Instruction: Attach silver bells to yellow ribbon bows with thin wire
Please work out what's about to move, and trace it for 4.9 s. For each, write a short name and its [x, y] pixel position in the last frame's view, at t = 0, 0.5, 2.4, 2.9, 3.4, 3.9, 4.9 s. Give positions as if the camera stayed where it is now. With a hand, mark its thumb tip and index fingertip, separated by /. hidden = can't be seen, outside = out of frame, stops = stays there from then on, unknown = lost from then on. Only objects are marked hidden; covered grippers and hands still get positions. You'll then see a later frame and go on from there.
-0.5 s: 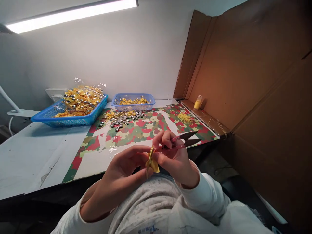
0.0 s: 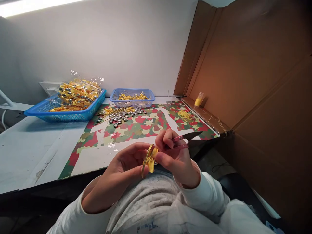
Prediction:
pink-handled thread snips: [183, 140] [172, 151] [167, 128] [160, 124] [161, 124] [165, 120] [165, 120]
left hand: [151, 166]/[154, 150] [152, 170]/[153, 152] [128, 105]/[126, 108] [126, 121]/[125, 124] [129, 119]/[128, 123] [137, 112]/[134, 119] [136, 112]/[135, 121]
right hand: [160, 155]/[171, 150] [172, 163]/[180, 155] [162, 129]/[167, 138] [162, 127]/[161, 127] [164, 128]/[162, 126] [139, 119]/[138, 117] [143, 113]/[143, 116]

